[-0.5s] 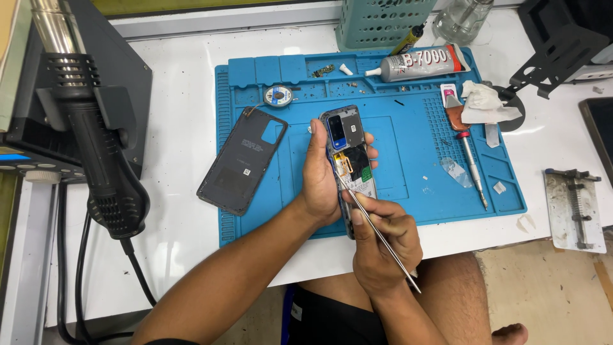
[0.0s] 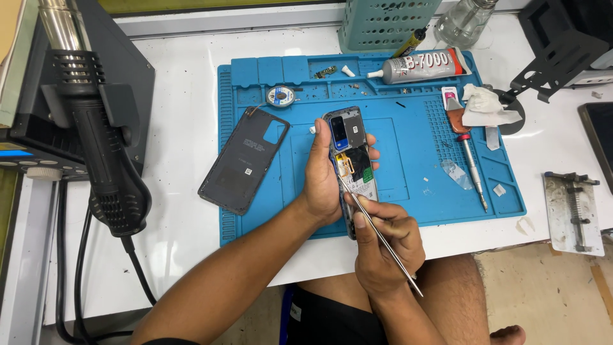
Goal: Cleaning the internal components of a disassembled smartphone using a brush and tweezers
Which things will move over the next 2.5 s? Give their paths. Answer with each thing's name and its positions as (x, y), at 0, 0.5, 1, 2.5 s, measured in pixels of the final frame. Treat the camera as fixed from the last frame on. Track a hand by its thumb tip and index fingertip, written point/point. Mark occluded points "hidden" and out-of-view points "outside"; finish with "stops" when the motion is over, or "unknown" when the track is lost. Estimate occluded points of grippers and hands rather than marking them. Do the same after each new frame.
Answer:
left hand: (316, 123)/(368, 134) (315, 125)/(367, 133) (316, 123)/(370, 135) (320, 128)/(378, 144)

